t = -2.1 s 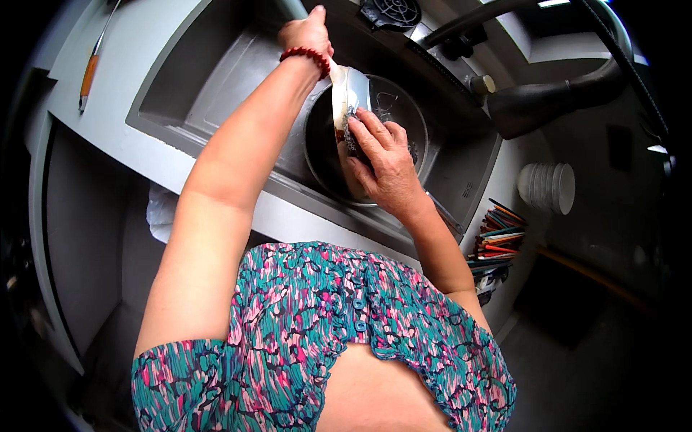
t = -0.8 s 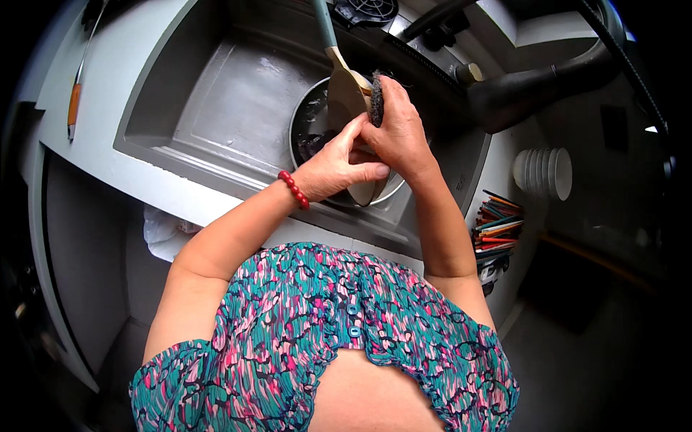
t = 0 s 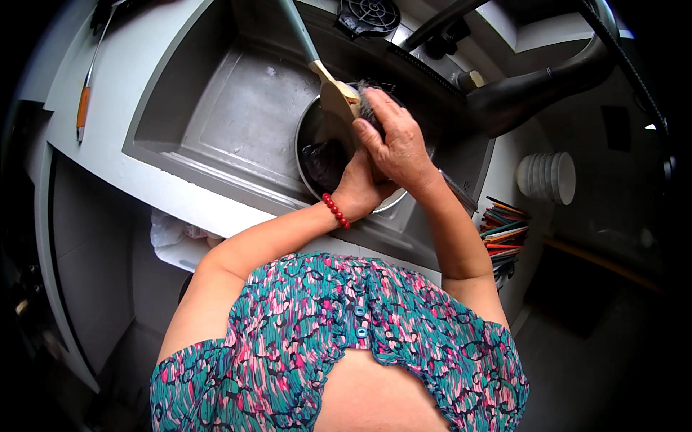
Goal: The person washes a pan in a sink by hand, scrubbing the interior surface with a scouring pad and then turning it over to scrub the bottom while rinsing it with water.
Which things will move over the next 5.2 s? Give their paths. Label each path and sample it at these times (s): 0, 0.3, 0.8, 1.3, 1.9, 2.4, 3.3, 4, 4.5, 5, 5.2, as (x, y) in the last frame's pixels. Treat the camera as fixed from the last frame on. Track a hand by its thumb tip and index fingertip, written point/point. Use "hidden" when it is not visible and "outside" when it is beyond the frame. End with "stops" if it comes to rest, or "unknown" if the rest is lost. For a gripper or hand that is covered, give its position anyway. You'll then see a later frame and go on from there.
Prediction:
light blue frying pan: (341, 111) (344, 116) (338, 123) (346, 126) (365, 155) (361, 153) (361, 154) (378, 157) (383, 157) (380, 158) (377, 160)
steel wool scrubber with long metal handle: (370, 106) (356, 145) (341, 154) (347, 152) (359, 121) (363, 120) (352, 114) (358, 112) (361, 111) (360, 116) (357, 125)
left hand: (399, 178)/(389, 151) (384, 186)/(382, 154) (382, 180)/(378, 146) (388, 179)/(386, 149) (393, 199)/(395, 173) (385, 198)/(387, 167) (389, 196)/(387, 170) (402, 202)/(399, 181) (406, 205)/(400, 190) (402, 206)/(396, 187) (403, 206)/(400, 182)
right hand: (360, 127)/(367, 92) (361, 172)/(348, 133) (351, 170)/(330, 147) (358, 167)/(338, 147) (359, 136)/(352, 121) (367, 140)/(356, 120) (356, 124)/(345, 112) (357, 122)/(351, 113) (364, 121)/(357, 112) (365, 126)/(354, 115) (364, 134)/(352, 122)

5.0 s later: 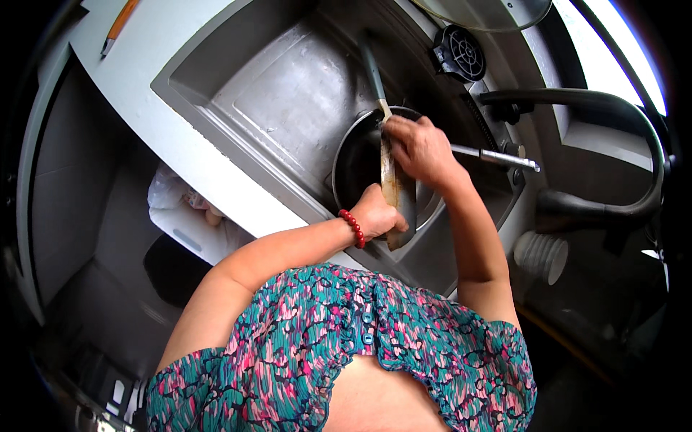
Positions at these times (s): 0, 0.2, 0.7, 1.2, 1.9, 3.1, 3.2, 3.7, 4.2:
light blue frying pan: (396, 176) (392, 177) (393, 175) (387, 173) (378, 159) (381, 152) (380, 155) (386, 180) (387, 177)
steel wool scrubber with long metal handle: (393, 132) (388, 139) (390, 129) (386, 137) (399, 148) (377, 157) (377, 146) (386, 134) (391, 130)
left hand: (404, 227)/(402, 207) (404, 226)/(406, 204) (404, 220)/(404, 202) (403, 216)/(406, 192) (397, 203)/(388, 167) (390, 191)/(388, 165) (394, 200)/(391, 170) (399, 205)/(397, 171) (401, 210)/(397, 176)
right hand: (395, 143)/(387, 129) (393, 150)/(385, 136) (392, 139)/(384, 128) (384, 147)/(378, 133) (398, 156)/(394, 135) (383, 169)/(375, 148) (384, 161)/(378, 140) (386, 146)/(382, 133) (390, 143)/(387, 129)

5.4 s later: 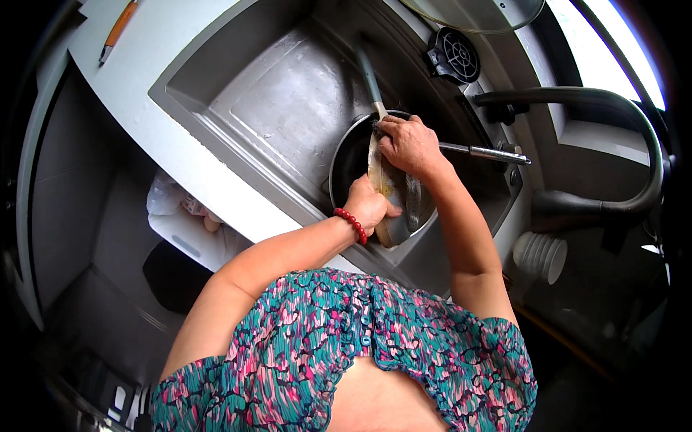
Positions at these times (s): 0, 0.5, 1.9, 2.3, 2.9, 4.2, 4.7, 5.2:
light blue frying pan: (389, 179) (385, 180) (378, 171) (379, 158) (379, 169) (378, 183) (371, 177) (369, 173)
steel wool scrubber with long metal handle: (386, 131) (377, 147) (387, 167) (380, 174) (378, 153) (372, 126) (380, 129) (403, 172)
left hand: (399, 212)/(398, 178) (391, 202)/(395, 167) (351, 137)/(381, 143) (356, 145)/(379, 149) (349, 136)/(380, 146) (333, 132)/(357, 144) (338, 133)/(359, 140) (330, 128)/(349, 135)
right hand: (385, 141)/(382, 132) (383, 164)/(373, 145) (385, 180)/(377, 155) (381, 190)/(374, 165) (372, 170)/(369, 150) (365, 136)/(358, 128) (385, 138)/(376, 127) (403, 167)/(407, 164)

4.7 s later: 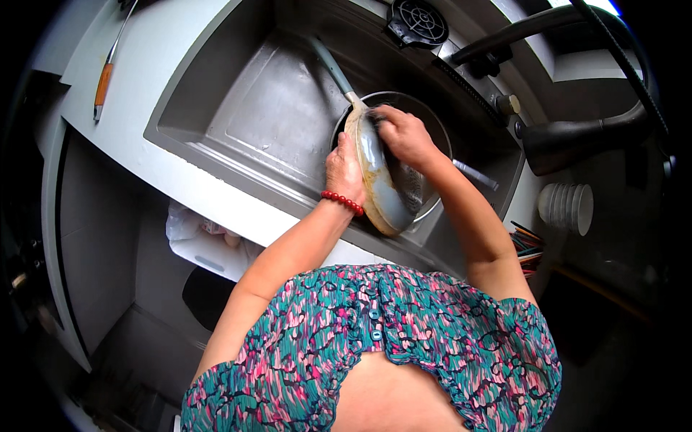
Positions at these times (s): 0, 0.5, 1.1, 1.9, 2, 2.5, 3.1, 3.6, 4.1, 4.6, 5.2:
light blue frying pan: (381, 170) (377, 165) (377, 164) (371, 157) (369, 162) (364, 164) (367, 157) (367, 152) (375, 160) (369, 154) (372, 154)
steel wool scrubber with long metal handle: (381, 119) (419, 157) (420, 147) (382, 170) (390, 177) (381, 139) (379, 159) (371, 160) (419, 165) (378, 171) (379, 184)
left hand: (338, 131)/(362, 134) (328, 129)/(350, 131) (350, 130)/(361, 123) (347, 132)/(353, 135) stops
right hand: (387, 127)/(377, 118) (418, 152)/(422, 148) (417, 159)/(416, 132) (374, 182)/(376, 153) (381, 185)/(387, 157) (369, 156)/(376, 133) (369, 167)/(375, 144) (363, 167)/(368, 144) (413, 153)/(420, 146) (376, 185)/(375, 157) (371, 195)/(366, 175)

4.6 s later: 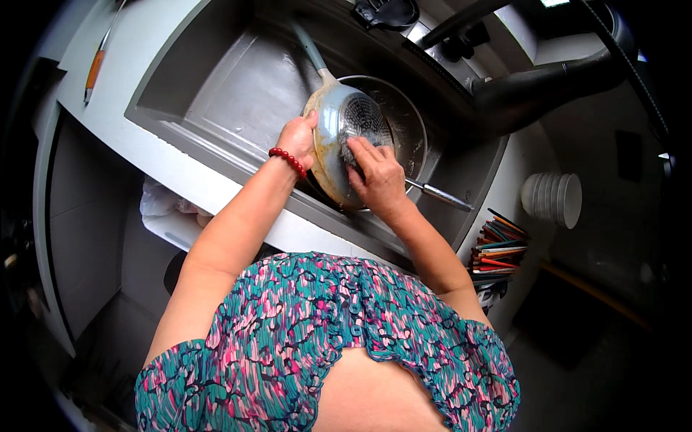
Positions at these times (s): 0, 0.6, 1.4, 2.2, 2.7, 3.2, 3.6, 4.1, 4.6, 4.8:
light blue frying pan: (348, 138) (352, 139) (354, 141) (354, 142) (357, 143) (356, 137) (360, 138) (365, 139) (365, 130) (364, 128)
steel wool scrubber with long metal handle: (358, 154) (358, 167) (361, 174) (357, 176) (363, 183) (357, 168) (358, 184) (351, 184) (348, 172) (348, 161)
left hand: (315, 110)/(330, 115) (321, 112)/(330, 118) (321, 112)/(331, 119) (320, 113)/(332, 118) (321, 112)/(336, 118) (326, 112)/(343, 115) (330, 111)/(348, 113) (334, 115)/(354, 116) stops
right hand: (354, 169)/(355, 140) (350, 179)/(345, 157) (356, 184)/(352, 160) (353, 186)/(348, 163) (360, 197)/(355, 174) (357, 177)/(353, 153) (359, 190)/(354, 168) (357, 190)/(348, 167) (355, 177)/(346, 153) (355, 171)/(346, 148)

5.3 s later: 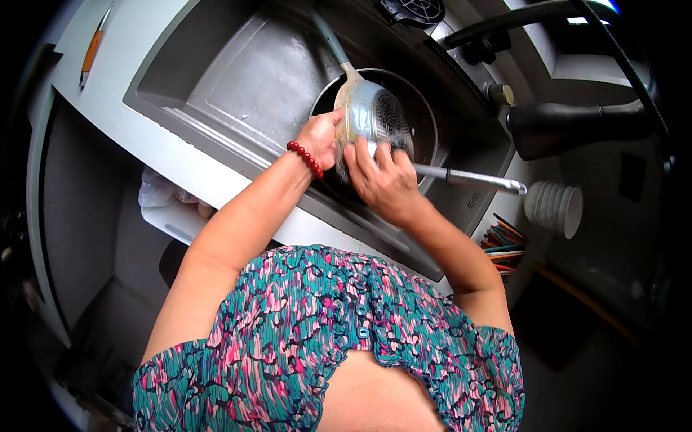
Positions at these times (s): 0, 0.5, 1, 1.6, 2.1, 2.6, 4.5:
light blue frying pan: (373, 124) (374, 130) (365, 134) (370, 145) (369, 145) (370, 143) (378, 143)
steel wool scrubber with long metal handle: (355, 159) (357, 171) (376, 120) (386, 104) (388, 100) (392, 102) (348, 29)
left hand: (342, 108)/(364, 111) (337, 103)/(362, 105) (362, 133)/(367, 110) (364, 145)/(359, 115) (367, 144)/(364, 116) (366, 145)/(362, 119) outside
right hand: (360, 172)/(352, 148) (364, 180)/(354, 156) (377, 139)/(376, 107) (385, 125)/(364, 98) (390, 119)/(371, 94) (393, 124)/(375, 95) (367, 21)/(352, 4)

